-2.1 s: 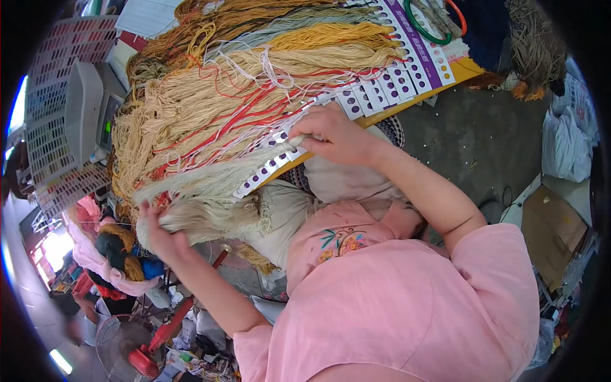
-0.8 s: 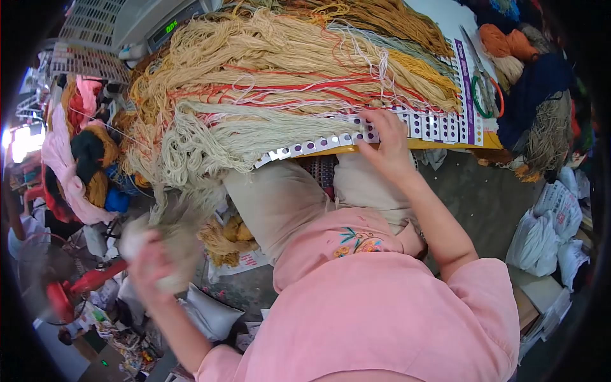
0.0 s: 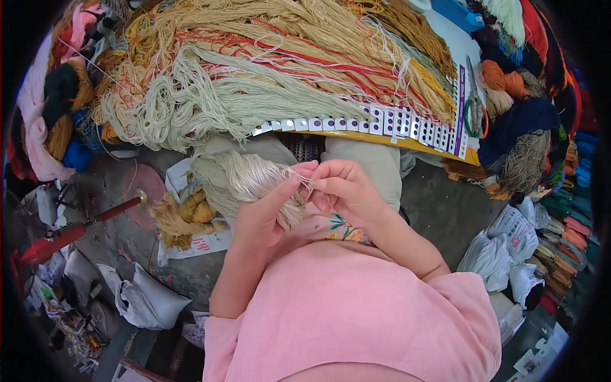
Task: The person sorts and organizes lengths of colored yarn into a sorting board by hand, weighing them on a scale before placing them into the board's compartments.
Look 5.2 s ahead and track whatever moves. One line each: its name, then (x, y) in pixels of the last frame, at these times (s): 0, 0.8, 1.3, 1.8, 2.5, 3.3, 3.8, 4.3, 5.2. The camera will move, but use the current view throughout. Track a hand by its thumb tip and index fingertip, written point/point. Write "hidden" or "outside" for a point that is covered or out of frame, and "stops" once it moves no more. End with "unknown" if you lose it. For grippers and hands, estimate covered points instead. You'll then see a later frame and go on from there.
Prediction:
large pale green yarn skein: (252, 181) (244, 188) (242, 185) (237, 188) (240, 186) (241, 187) (246, 185) (253, 184) (256, 185)
left hand: (288, 176)/(306, 166) (276, 179)/(301, 159) (278, 180)/(292, 166) (260, 180)/(290, 163) (257, 183)/(291, 166) (251, 180)/(291, 166) (262, 180)/(290, 165) (285, 186)/(287, 171) (273, 177)/(302, 164)
right hand: (319, 181)/(313, 184) (300, 177)/(296, 182) (307, 185)/(299, 182) (305, 174)/(298, 178) (317, 179)/(312, 182) (316, 184)/(310, 186) (305, 193)/(297, 192) (307, 194)/(301, 194) (302, 192)/(298, 192)

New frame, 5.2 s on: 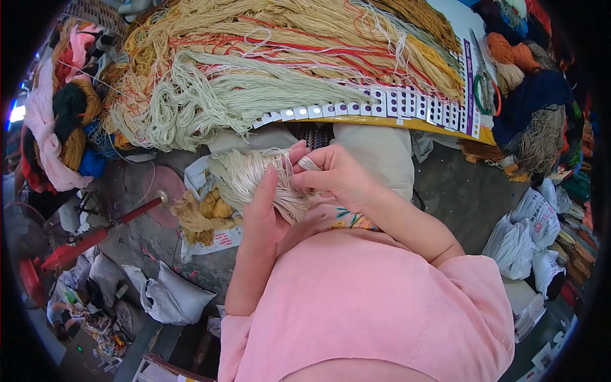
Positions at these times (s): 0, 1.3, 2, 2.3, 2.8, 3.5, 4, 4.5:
large pale green yarn skein: (252, 176) (258, 177) (152, 218) (153, 173) (266, 120) (347, 95) (353, 101) (350, 86)
bunch of pale green yarn strands: hidden (315, 181) (463, 152) (506, 117) (499, 71) (432, 75) (429, 75) (423, 88)
left hand: (268, 167)/(298, 152) (294, 184)/(303, 189) (117, 199)/(119, 195) (110, 175)/(111, 179) (278, 102)/(291, 102) (387, 109)/(390, 105) (389, 106)/(390, 106) (372, 94)/(373, 94)
right hand: (296, 179)/(293, 180) (343, 190)/(339, 193) unknown

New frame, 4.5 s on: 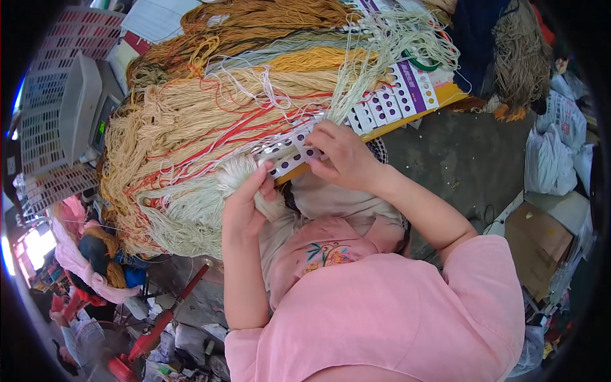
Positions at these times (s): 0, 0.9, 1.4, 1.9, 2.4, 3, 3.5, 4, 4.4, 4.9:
large pale green yarn skein: (239, 177) (237, 204) (242, 182) (173, 246) (155, 328) (209, 320) (201, 316) (205, 304) (202, 281) (216, 270)
bunch of pale green yarn strands: (358, 72) (303, 123) (275, 151) (221, 182) (198, 156) (198, 156) (198, 156) (134, 166) (178, 164) (178, 164)
left hand: (262, 168)/(269, 160) (208, 169)/(223, 161) (266, 165)/(266, 158) (130, 229)/(135, 221) (128, 357)/(125, 350) (217, 332)/(227, 329) (213, 320)/(221, 318) (220, 305)/(231, 302) (199, 279)/(211, 251) (225, 260)/(238, 240)
right hand: (319, 160)/(315, 145) (312, 152)/(310, 147) (306, 147)/(299, 144) (303, 156)/(294, 132) (299, 161)/(290, 145) (210, 232)/(210, 228) (136, 220)/(136, 215) (118, 225)/(99, 211) (227, 254)/(230, 252) (244, 257)/(241, 263)

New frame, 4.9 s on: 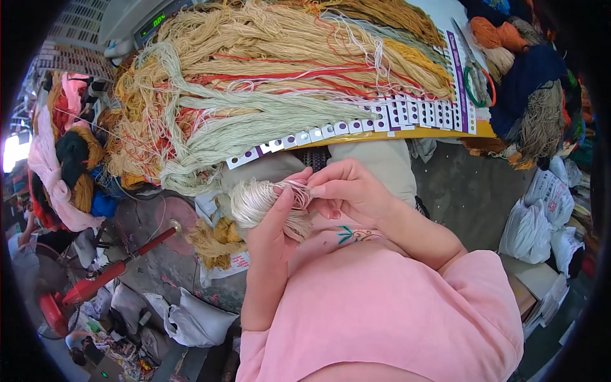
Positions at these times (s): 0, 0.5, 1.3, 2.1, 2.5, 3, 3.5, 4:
left hand: (282, 190)/(299, 175) (280, 188)/(292, 177) (267, 190)/(296, 173) (272, 189)/(300, 168) (263, 196)/(299, 177) (251, 202)/(293, 185) (271, 205)/(302, 178) (276, 200)/(298, 176)
right hand: (317, 189)/(308, 195) (307, 193)/(301, 193) (312, 184)/(303, 186) (305, 188)/(300, 190) (308, 200)/(297, 197) (318, 206)/(315, 207) (298, 208)/(295, 209) (302, 200)/(298, 201)

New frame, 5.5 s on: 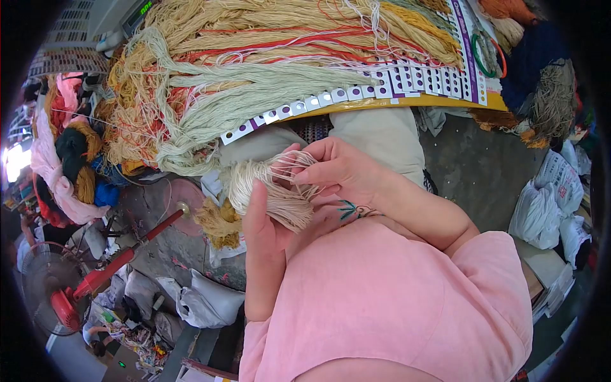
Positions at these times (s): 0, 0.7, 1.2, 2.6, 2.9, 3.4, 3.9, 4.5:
large pale green yarn skein: (252, 185) (251, 184) (252, 183) (183, 232) (212, 175) (340, 81) (350, 81) (347, 64)
bunch of pale green yarn strands: hidden hidden hidden (436, 35) (442, 31) (451, 25) (448, 33) (448, 40)
left hand: (261, 178)/(289, 152) (249, 182)/(282, 157) (256, 176)/(292, 148) (132, 252)/(132, 241) (158, 153)/(177, 130) (393, 87)/(391, 93) (398, 85)/(401, 84) (371, 66)/(375, 63)

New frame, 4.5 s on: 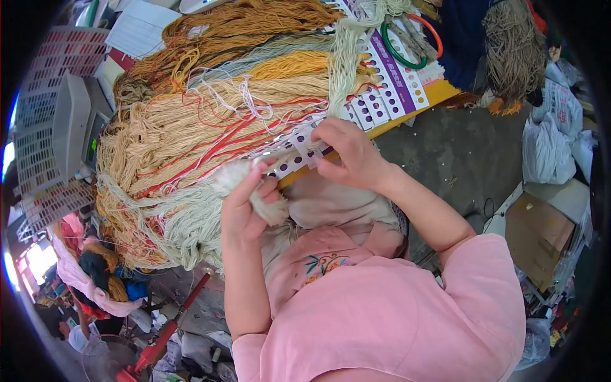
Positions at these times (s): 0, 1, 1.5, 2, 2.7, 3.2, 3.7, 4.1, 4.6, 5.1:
large pale green yarn skein: (234, 181) (193, 237) (245, 175) (158, 256) (203, 291) (218, 293) (217, 292) (217, 290) (221, 286) (221, 284)
bunch of pale green yarn strands: (344, 62) (228, 180) (289, 156) (195, 200) (179, 201) stops
left hand: (256, 168)/(262, 158) (136, 210)/(145, 208) (277, 162)/(279, 161) (98, 260)/(102, 254) (208, 285)/(218, 269) (223, 288)/(232, 268) (223, 286)/(230, 277) (228, 284)/(231, 273) (236, 282)/(236, 266) (234, 281)/(238, 270)
right hand: (322, 159)/(321, 142) (313, 157)/(306, 149) (310, 151)/(304, 145) (304, 161)/(294, 143) (276, 236)/(273, 229) (246, 278)/(244, 282) (241, 282)/(237, 284) (243, 284)/(240, 281) (243, 279)/(241, 281) (246, 276)/(242, 278)

